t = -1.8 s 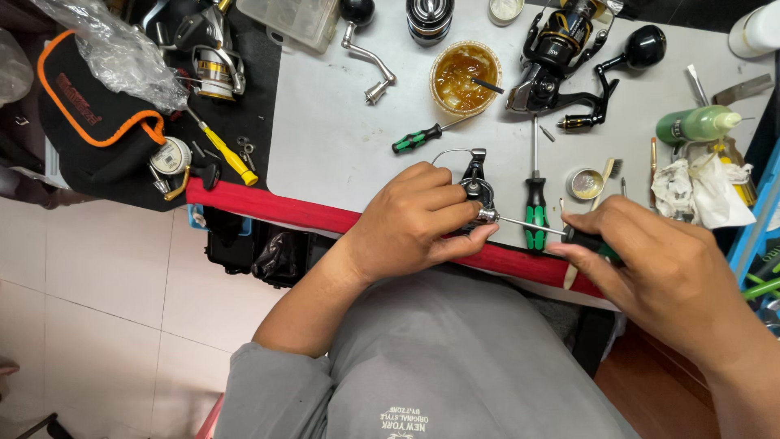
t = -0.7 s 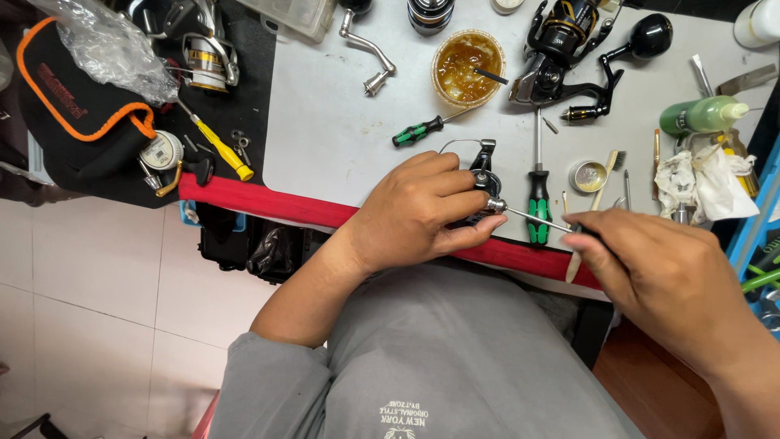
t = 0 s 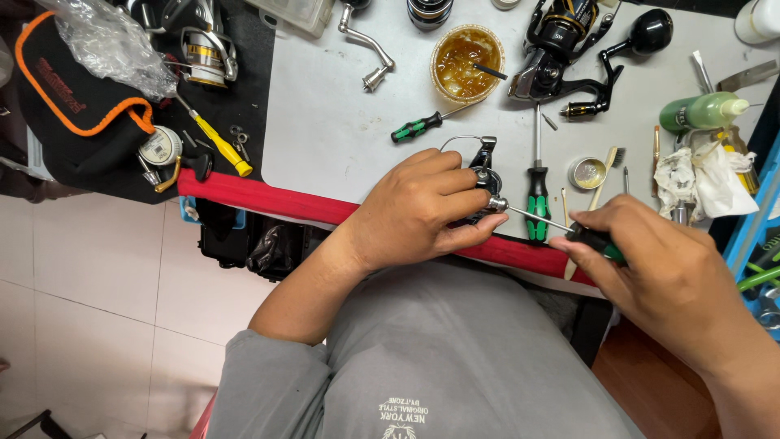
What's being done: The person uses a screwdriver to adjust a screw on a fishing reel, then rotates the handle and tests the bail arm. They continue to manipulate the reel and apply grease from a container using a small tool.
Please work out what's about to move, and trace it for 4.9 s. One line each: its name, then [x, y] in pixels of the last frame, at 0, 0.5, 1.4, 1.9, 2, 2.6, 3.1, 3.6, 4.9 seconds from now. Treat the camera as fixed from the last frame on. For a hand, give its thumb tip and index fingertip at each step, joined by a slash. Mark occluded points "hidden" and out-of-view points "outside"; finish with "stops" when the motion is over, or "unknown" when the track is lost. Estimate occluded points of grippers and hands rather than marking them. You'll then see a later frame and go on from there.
medium green and black screwdriver: [573, 230] [570, 232] [570, 232] [570, 233] [571, 233] [568, 235] [566, 236] [565, 244] [565, 254]
right hand: [563, 250]/[585, 222] [554, 264]/[587, 216] [560, 254]/[579, 227] [559, 252]/[583, 225] [573, 243]/[565, 206] [568, 249]/[569, 223] [551, 249]/[574, 229] [563, 260]/[575, 240] [554, 267]/[583, 243]

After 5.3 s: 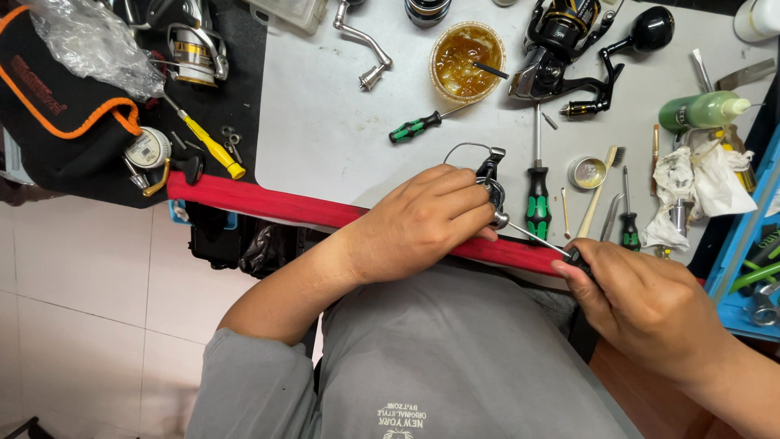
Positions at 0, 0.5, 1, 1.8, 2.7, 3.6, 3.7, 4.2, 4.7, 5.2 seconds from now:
black and silver spinning reel with wire bail: [489, 194] [487, 193] [487, 193] [507, 180] [517, 182] [519, 183] [520, 183] [519, 184] [521, 181] [503, 189]
medium green and black screwdriver: [569, 255] [568, 254] [568, 253] [659, 210] [651, 202] stops
metal tweezers: [611, 218] [611, 218] [611, 218] [611, 218] [633, 245] [637, 207] [634, 206] [626, 203] [663, 205] [619, 203]
left hand: [500, 220]/[469, 222] [498, 221]/[469, 221] [499, 221]/[470, 221] [521, 218]/[487, 208] [536, 220]/[497, 213] [545, 218]/[511, 212] [544, 221]/[511, 212] [541, 223]/[512, 212] [545, 218]/[510, 210] [507, 209]/[495, 196]
right hand: [565, 274]/[577, 248] [565, 274]/[572, 248] [566, 268]/[564, 248] [641, 213]/[672, 195] [643, 237]/[648, 234] [595, 202]/[582, 196] [593, 200]/[578, 197] [583, 200]/[567, 199] [632, 194]/[616, 199] [607, 209]/[618, 204]

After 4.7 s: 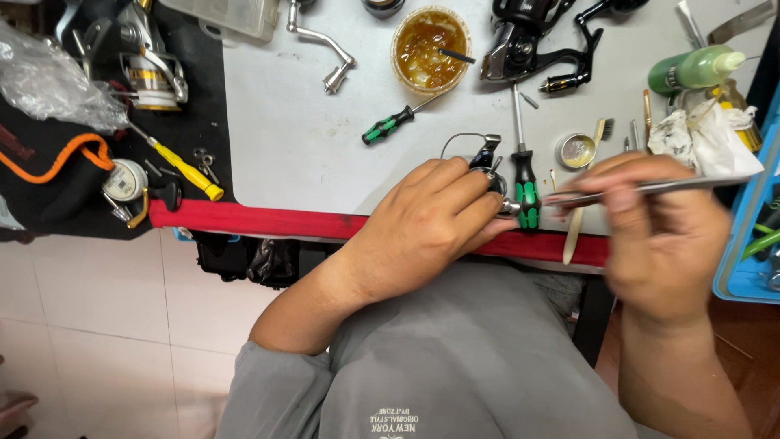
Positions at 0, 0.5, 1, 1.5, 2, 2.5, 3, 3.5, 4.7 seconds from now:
black and silver spinning reel with wire bail: [490, 182] [474, 191] [545, 246] [530, 299] [520, 291] [489, 288] [482, 341] [470, 289] [468, 306]
metal tweezers: [646, 189] [605, 186] [603, 192] stops
left hand: [518, 219]/[483, 213] [481, 211]/[466, 199] [523, 278]/[549, 209] [513, 322]/[549, 244] [471, 254]/[545, 277] [472, 288]/[491, 263] [486, 373]/[498, 299] [468, 298]/[474, 261] [469, 322]/[477, 277]
right hand: [609, 183]/[594, 188] [591, 196]/[603, 188] [500, 249]/[538, 177] [494, 319]/[543, 269] [498, 334]/[537, 308] [539, 368]/[577, 323] [543, 319]/[566, 299] outside/[549, 412] [537, 335]/[557, 317]

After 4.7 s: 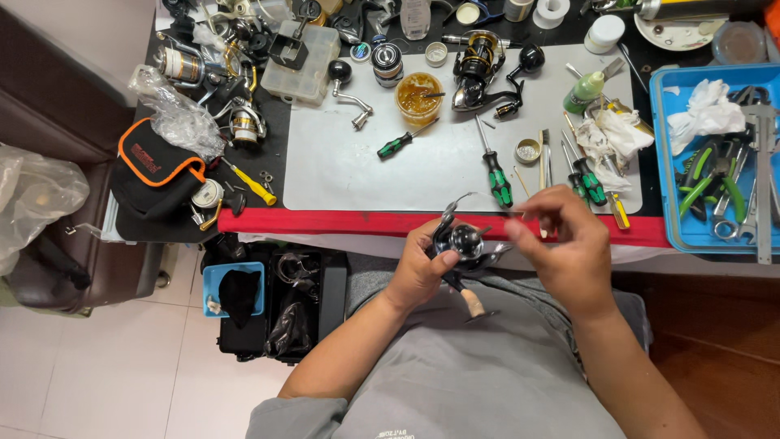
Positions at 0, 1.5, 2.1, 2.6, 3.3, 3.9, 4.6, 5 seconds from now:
black and silver spinning reel with wire bail: [461, 245] [475, 219] [472, 205] [470, 205] [469, 204] [468, 206] stops
left hand: [461, 250]/[466, 227] [435, 170]/[488, 189] [428, 154]/[486, 181] [431, 155]/[483, 183] [430, 155]/[481, 186] [436, 154]/[484, 187] [440, 164]/[475, 186] [439, 168]/[472, 186]
right hand: [504, 223]/[517, 212] [541, 175]/[520, 168] [526, 176]/[508, 187] [523, 178]/[505, 186] [521, 179]/[504, 187] [484, 192]/[491, 167] [465, 181]/[475, 186] [464, 181]/[475, 187]

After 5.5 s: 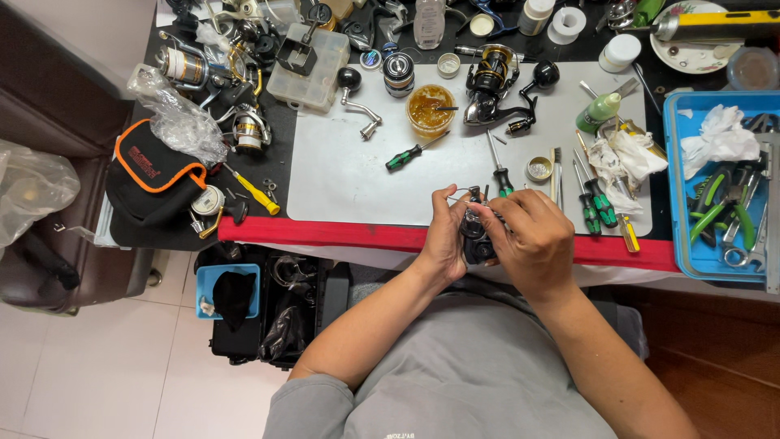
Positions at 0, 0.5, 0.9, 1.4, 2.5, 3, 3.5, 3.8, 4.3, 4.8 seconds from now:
black and silver spinning reel with wire bail: [477, 230] [479, 229] [480, 226] [480, 226] [487, 243] [488, 245] [488, 247] [478, 236] [482, 219] [484, 222]
left hand: [450, 185]/[482, 204] [444, 175]/[489, 201] [453, 179]/[490, 207] [465, 189]/[489, 202] [473, 201]/[484, 223] [477, 202]/[483, 226] [479, 204]/[487, 226] [436, 183]/[495, 209] [465, 178]/[488, 194] [470, 183]/[489, 196]
right hand: [478, 201]/[491, 207] [474, 211]/[498, 183] [497, 211]/[507, 192] [499, 209]/[507, 192] [529, 245]/[498, 227] [535, 247]/[491, 223] [534, 244]/[498, 231] [496, 242]/[490, 214] [499, 200]/[503, 185] [500, 205]/[508, 187]

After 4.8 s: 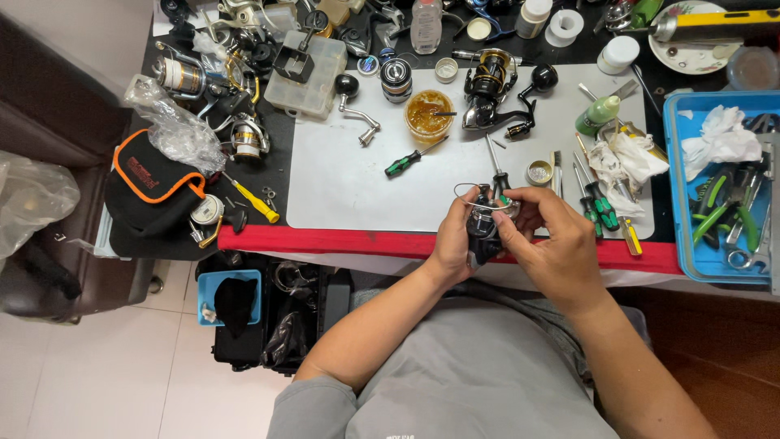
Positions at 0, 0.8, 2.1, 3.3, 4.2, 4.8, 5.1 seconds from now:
black and silver spinning reel with wire bail: [484, 228] [488, 255] [481, 248] [488, 276] [483, 234] [482, 242] [477, 236]
left hand: [470, 188]/[489, 201] [509, 285]/[471, 206] [501, 276]/[471, 208] [491, 310]/[509, 250] [503, 255]/[470, 187] [502, 271]/[468, 196] [501, 259]/[471, 187]
right hand: [500, 212]/[508, 194] [541, 224]/[550, 207] [559, 227]/[530, 230] [474, 331]/[484, 242] [493, 274]/[501, 270] [567, 210]/[525, 218] [487, 295]/[509, 259]

